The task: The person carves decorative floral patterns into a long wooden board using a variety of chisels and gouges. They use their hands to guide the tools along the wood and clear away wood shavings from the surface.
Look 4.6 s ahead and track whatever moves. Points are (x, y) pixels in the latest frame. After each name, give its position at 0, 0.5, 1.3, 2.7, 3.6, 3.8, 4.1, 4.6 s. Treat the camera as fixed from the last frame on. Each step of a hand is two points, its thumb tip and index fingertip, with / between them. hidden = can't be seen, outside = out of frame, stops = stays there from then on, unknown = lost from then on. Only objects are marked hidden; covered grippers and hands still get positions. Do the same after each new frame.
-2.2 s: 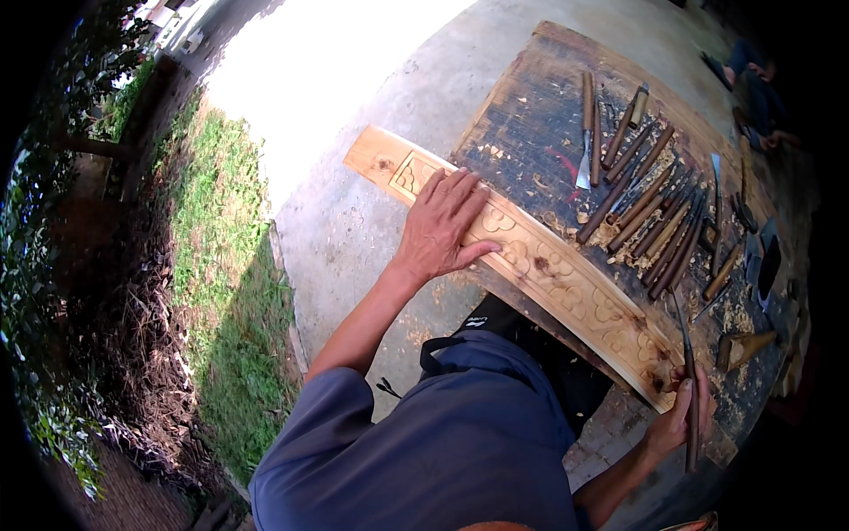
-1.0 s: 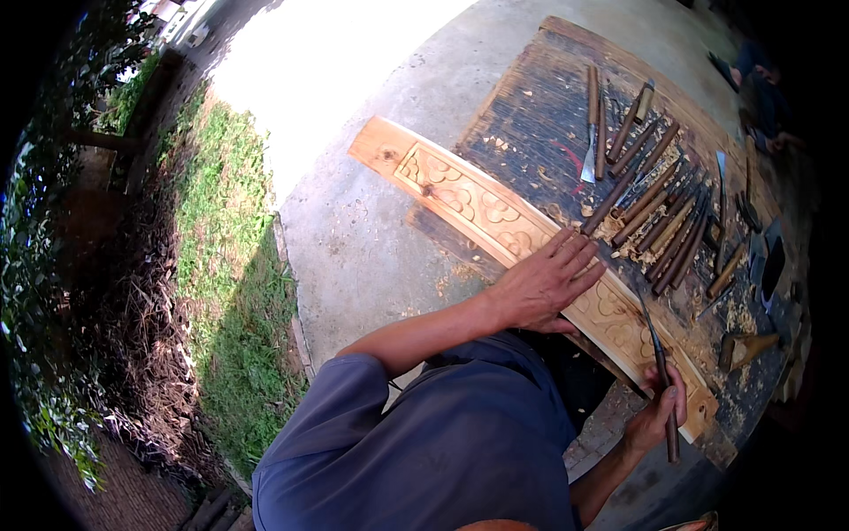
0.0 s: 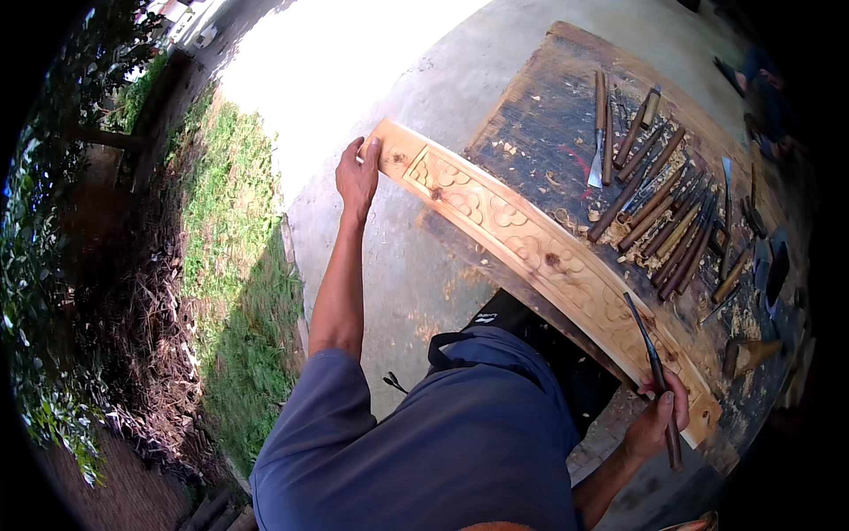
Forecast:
long carved wooden board: (517, 232) (598, 311) (598, 300) stops
chisel with dark wooden handle: (658, 372) (590, 356) (552, 312) (561, 302) (559, 299) (561, 301) (562, 295) (628, 318)
left hand: (375, 142)/(367, 143) (447, 202)/(428, 190) (532, 291)/(544, 268) (536, 285)/(545, 264) (538, 288)/(540, 256) (536, 291)/(544, 255) (541, 292)/(539, 249) (532, 357)/(548, 347)
right hand: (668, 398)/(666, 370) (594, 382)/(600, 356) (554, 341)/(557, 312) (565, 322)/(558, 308) (568, 320)/(561, 305) (569, 319)/(560, 306) (577, 309)/(565, 297) (644, 343)/(635, 324)

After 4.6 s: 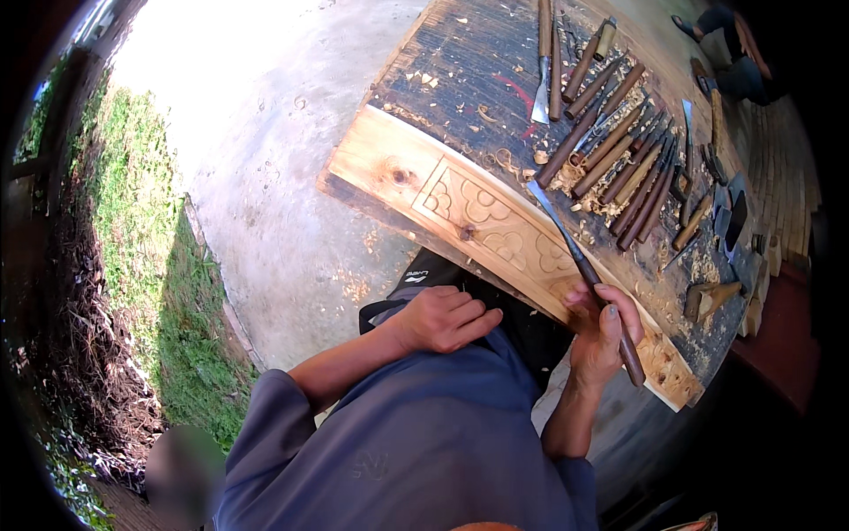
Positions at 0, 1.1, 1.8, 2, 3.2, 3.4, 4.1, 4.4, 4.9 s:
long carved wooden board: (541, 260) (541, 260) (611, 319) (605, 315) (532, 281) (539, 282) (536, 270) stops
chisel with dark wooden handle: (589, 276) (634, 367) (649, 395) (649, 398) (678, 323) (713, 270) (627, 341) (632, 339) (631, 325)
left hand: (480, 321)/(497, 310) (544, 373)/(564, 373) (590, 356)/(645, 302) (579, 344)/(639, 293) (495, 309)/(534, 226) (497, 307)/(538, 227) (595, 369)/(622, 362) (611, 389)/(664, 335) (619, 376)/(666, 317)
right hand: (611, 306)/(597, 282) (648, 409)/(636, 375) (654, 429)/(655, 400) (654, 426)/(653, 402) (692, 331)/(683, 308) (722, 261)/(710, 243) (645, 357)/(630, 327) (652, 361)/(631, 333) (646, 335)/(632, 317)

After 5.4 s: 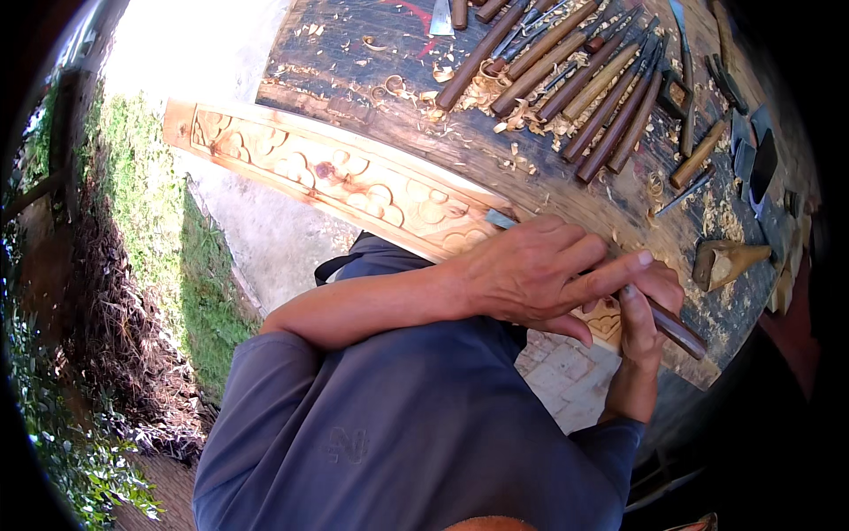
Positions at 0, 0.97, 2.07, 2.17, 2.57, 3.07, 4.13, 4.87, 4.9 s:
chisel with dark wooden handle: (600, 277) (572, 272) (577, 281) (578, 280) (555, 270) (587, 276) (591, 278) (584, 278) (584, 278)
left hand: (586, 341)/(649, 255) (582, 338)/(633, 232) (583, 337)/(634, 245) (584, 336)/(633, 243) (578, 359)/(609, 222) (567, 357)/(639, 265) (574, 352)/(638, 248) (575, 345)/(618, 261) (575, 345)/(617, 262)
right hand: (622, 290)/(607, 282) (598, 291)/(583, 281) (601, 299)/(586, 290) (599, 298)/(581, 288) (575, 291)/(558, 283) (634, 312)/(607, 290) (643, 307)/(614, 281) (630, 303)/(602, 284) (629, 303)/(602, 284)

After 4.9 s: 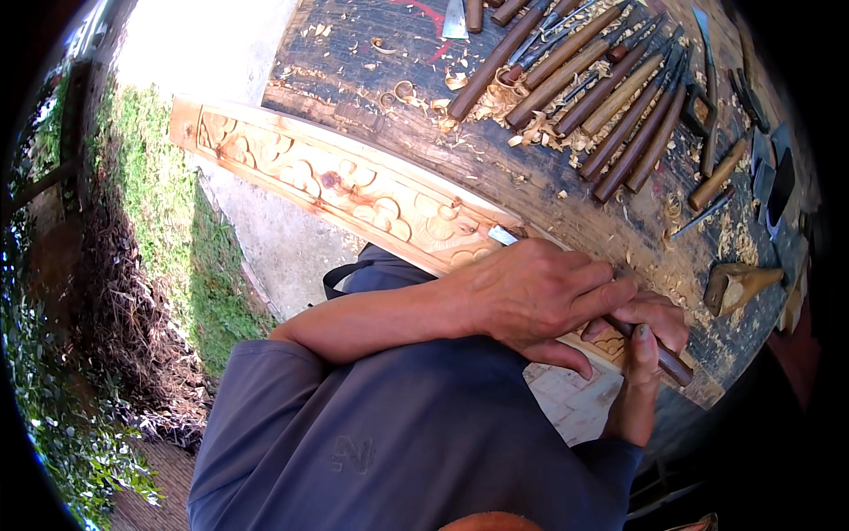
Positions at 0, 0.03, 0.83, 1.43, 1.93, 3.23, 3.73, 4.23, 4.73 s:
chisel with dark wooden handle: (594, 301) (594, 301) (600, 307) (597, 303) (588, 299) (595, 310) (583, 303) (564, 294) (597, 312)
left hand: (580, 368)/(630, 286) (580, 368)/(629, 288) (574, 379)/(643, 292) (575, 377)/(639, 287) (577, 375)/(629, 287) (567, 383)/(633, 300) (577, 377)/(625, 293) (583, 370)/(614, 270) (570, 384)/(646, 307)
right hand: (639, 331)/(613, 309) (638, 331)/(612, 309) (641, 341)/(619, 318) (643, 330)/(619, 311) (633, 325)/(609, 310) (636, 346)/(611, 325) (625, 336)/(601, 319) (604, 328)/(580, 308) (639, 346)/(616, 323)

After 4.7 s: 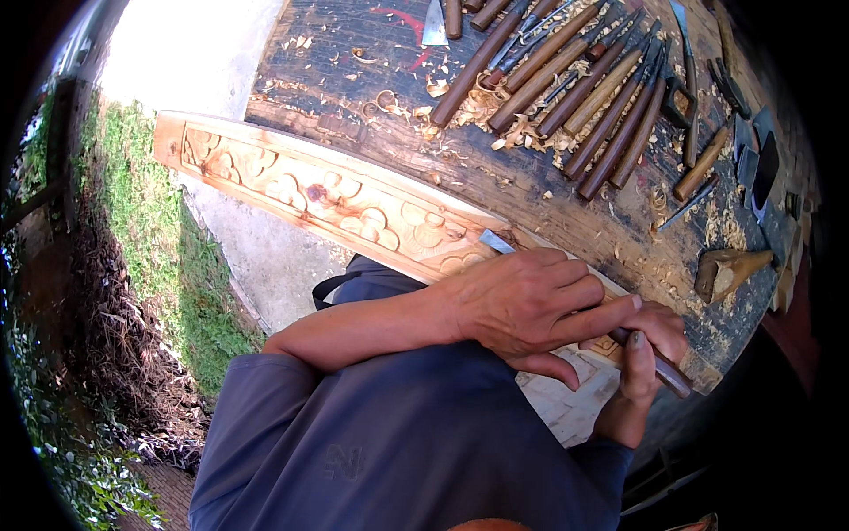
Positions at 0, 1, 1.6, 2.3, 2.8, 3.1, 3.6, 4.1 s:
chisel with dark wooden handle: (589, 308) (574, 296) (564, 291) (575, 298) (574, 296) (569, 295) (563, 293) (557, 290)
left hand: (567, 382)/(638, 300) (564, 381)/(622, 276) (573, 375)/(615, 269) (543, 375)/(606, 286) (548, 376)/(614, 282) (550, 374)/(611, 277) (553, 371)/(602, 278) (558, 369)/(601, 279)
right hand: (633, 338)/(609, 318) (623, 324)/(591, 309) (611, 315)/(579, 302) (618, 327)/(593, 306) (621, 325)/(593, 309) (615, 322)/(585, 308) (610, 318)/(578, 303) (605, 315)/(577, 303)

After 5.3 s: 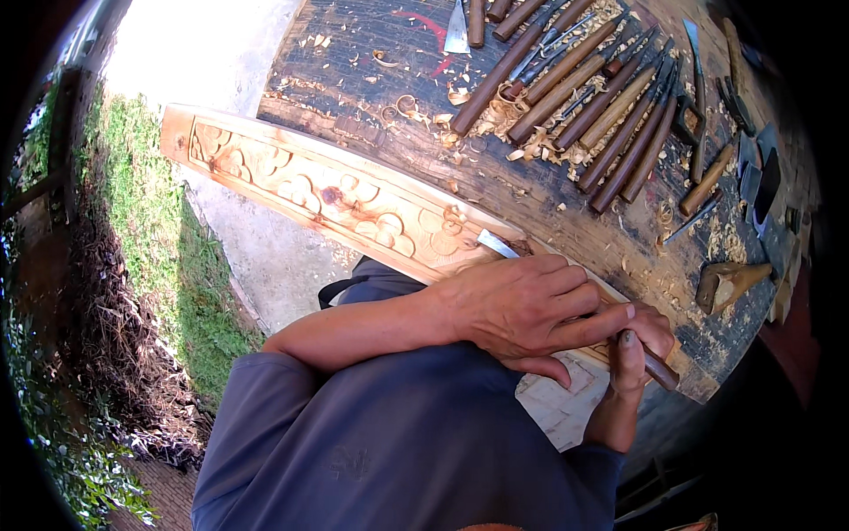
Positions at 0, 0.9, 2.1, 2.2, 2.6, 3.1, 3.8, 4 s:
left hand: (563, 382)/(630, 308) (567, 377)/(635, 291) (560, 384)/(631, 310) (561, 384)/(633, 312) (566, 383)/(633, 308) (569, 379)/(631, 297) (558, 383)/(624, 321) (559, 383)/(624, 324)
right hand: (623, 341)/(606, 324) (628, 323)/(600, 312) (614, 332)/(602, 323) (616, 334)/(606, 324) (615, 331)/(604, 328) (610, 335)/(597, 316) (620, 345)/(604, 329) (627, 344)/(613, 327)

